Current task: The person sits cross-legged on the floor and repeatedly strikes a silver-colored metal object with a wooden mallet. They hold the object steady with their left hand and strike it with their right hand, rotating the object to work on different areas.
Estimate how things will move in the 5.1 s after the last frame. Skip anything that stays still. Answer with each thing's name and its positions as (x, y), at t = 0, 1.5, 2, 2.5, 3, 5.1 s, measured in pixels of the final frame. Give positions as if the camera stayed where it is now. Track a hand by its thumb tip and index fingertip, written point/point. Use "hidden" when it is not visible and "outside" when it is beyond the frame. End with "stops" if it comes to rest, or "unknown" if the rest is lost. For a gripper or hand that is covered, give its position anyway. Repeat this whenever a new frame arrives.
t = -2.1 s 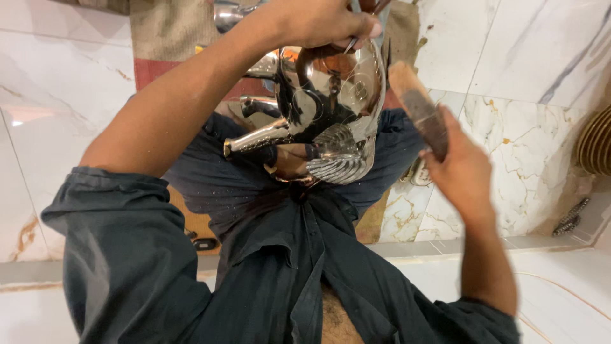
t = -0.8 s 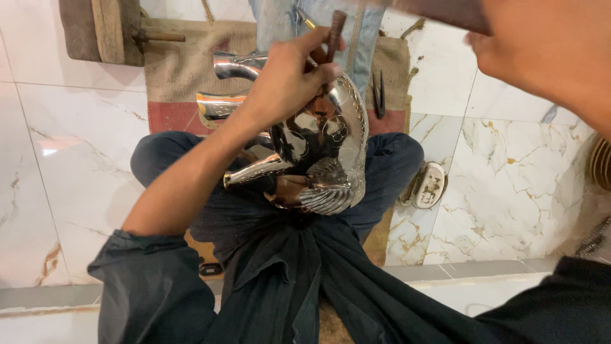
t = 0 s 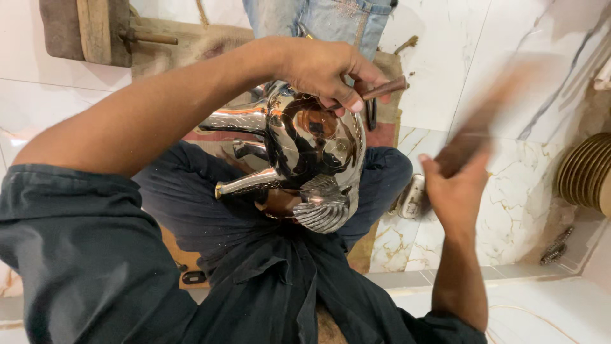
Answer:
flat wooden mallet stick: (475, 132) hidden hidden hidden (481, 109) hidden
small brown metal chisel: (374, 94) (298, 79) (304, 76) (336, 65) (373, 92) (297, 104)
left hand: (361, 112)/(383, 101) (318, 82)/(301, 72) (322, 83)/(307, 77) (344, 84)/(339, 69) (364, 110)/(373, 99) (312, 104)/(303, 101)

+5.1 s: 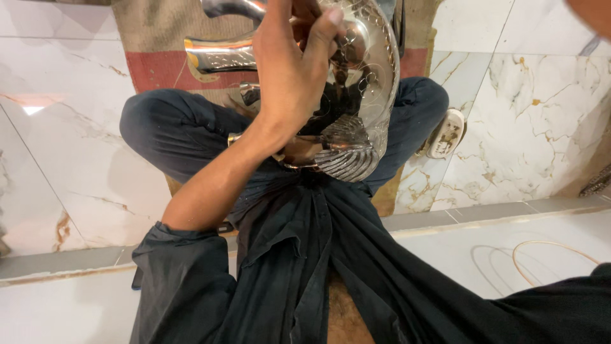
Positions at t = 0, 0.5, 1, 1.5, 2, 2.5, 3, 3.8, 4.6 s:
flat wooden mallet stick: hidden hidden (606, 71) (538, 100) (506, 99) (535, 47) outside hidden hidden
small brown metal chisel: (315, 11) outside outside (416, 42) outside outside outside outside outside
left hand: (336, 9)/(323, 6) outside (381, 8)/outside (390, 58)/(412, 49) (410, 3)/outside (385, 17)/outside outside outside outside

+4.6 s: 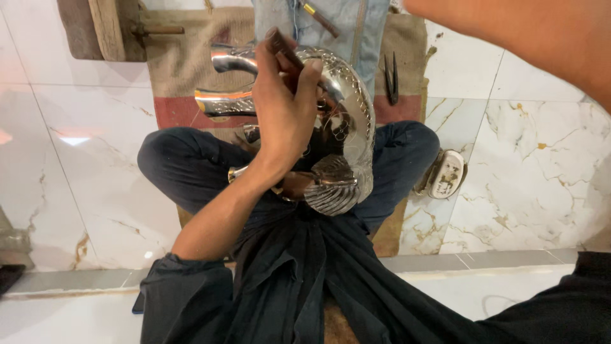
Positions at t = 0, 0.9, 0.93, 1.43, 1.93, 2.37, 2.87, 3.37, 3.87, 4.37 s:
silver metal elephant figurine: (323, 129) (323, 129) (323, 129) (323, 129) (323, 129) (323, 129) (323, 129) (318, 133) (312, 158) (311, 159)
flat wooden mallet stick: hidden (546, 87) (543, 88) (494, 104) (451, 133) (477, 119) (410, 148) (387, 193) (384, 198) (400, 205)
small brown metal chisel: (292, 61) (344, 50) (348, 49) (380, 71) (387, 89) (383, 75) (304, 133) (255, 169) (263, 217) (277, 211)
left hand: (315, 60)/(293, 46) (352, 61)/(352, 37) (353, 62)/(355, 39) (364, 94)/(377, 85) (377, 102)/(389, 89) (369, 95)/(389, 80) unknown
right hand: (461, 52)/(483, 26) (473, 51)/(492, 44) (474, 51)/(493, 44) (444, 125)/(510, 79) (424, 156)/(467, 137) (425, 149)/(476, 112) (413, 175)/(445, 142) (367, 205)/(390, 173) (368, 207)/(383, 178) (375, 214)/(400, 191)

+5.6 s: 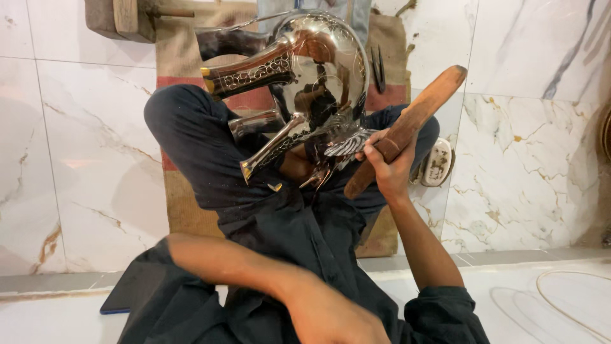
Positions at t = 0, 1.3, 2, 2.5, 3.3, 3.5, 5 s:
flat wooden mallet stick: (406, 129) (415, 111) outside (459, 5) (441, 89) (428, 84) outside
small brown metal chisel: hidden (349, 31) (299, 31) (318, 20) (361, 32) (359, 36) (286, 23)
left hand: outside (340, 55)/(367, 12) (315, 35)/(301, 8) (327, 37)/(328, 11) (346, 53)/(371, 26) (346, 55)/(376, 32) (308, 20)/(291, 16)
right hand: (369, 144)/(388, 125) (416, 140)/(435, 90) (438, 8)/outside (457, 34)/outside (417, 123)/(455, 81) (424, 107)/(480, 78) outside

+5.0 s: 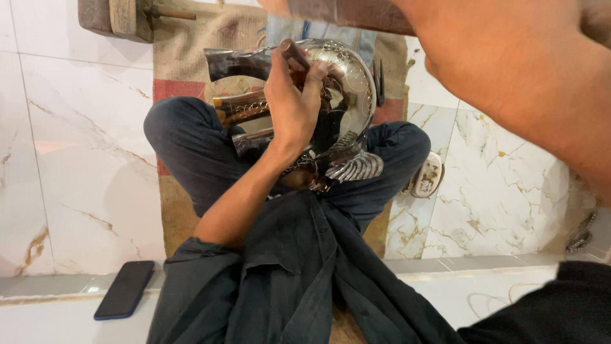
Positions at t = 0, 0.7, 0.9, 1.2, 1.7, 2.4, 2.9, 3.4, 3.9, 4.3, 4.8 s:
flat wooden mallet stick: (377, 13) (355, 8) (403, 23) (471, 44) (467, 103) (487, 125) (445, 83) (416, 63) (381, 40) (388, 41) (450, 83)
small brown metal chisel: (302, 63) (303, 56) (316, 50) (347, 45) (372, 71) (363, 78) (340, 71) (299, 77) (301, 70) (316, 66) (355, 75)
left hand: (323, 62)/(307, 56) (323, 61)/(311, 55) (333, 59)/(324, 44) (349, 69)/(350, 47) (356, 89)/(366, 70) (350, 93)/(376, 68) (344, 90)/(352, 58) (317, 81)/(303, 72) (322, 76)/(306, 61) (332, 75)/(321, 58) (352, 95)/(365, 64)
right hand: (443, 44)/outside (435, 44)/(421, 12) (455, 50)/(453, 20) (470, 63)/(490, 26) (435, 132)/(492, 90) (440, 132)/(520, 100) (438, 112)/(467, 62) unknown

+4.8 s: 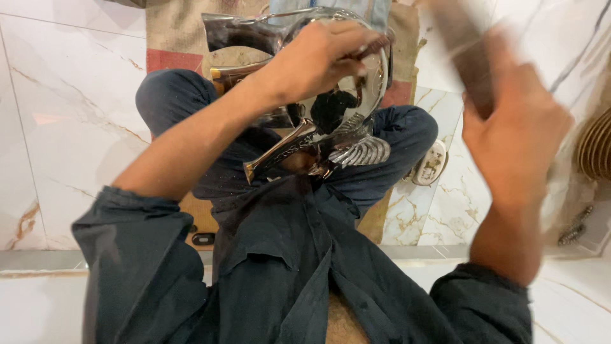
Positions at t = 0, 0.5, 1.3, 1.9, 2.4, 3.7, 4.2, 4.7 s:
flat wooden mallet stick: (473, 62) (473, 155) (451, 93) (485, 9) outside hidden hidden (446, 88)
small brown metal chisel: (368, 50) (377, 88) (377, 53) (341, 14) (302, 30) (320, 28) (349, 34) (382, 58)
left hand: (362, 72)/(380, 37) (357, 99)/(385, 85) (360, 69)/(384, 49) (347, 35)/outside (321, 39)/(305, 25) (341, 39)/(329, 26) (357, 45)/(352, 27) (368, 75)/(379, 57)
right hand: (465, 92)/(509, 34) (414, 142)/(455, 136) (440, 121)/(486, 96) (505, 71)/outside (440, 11)/outside (476, 53)/(491, 34) (498, 64)/(516, 43) (444, 125)/(495, 84)

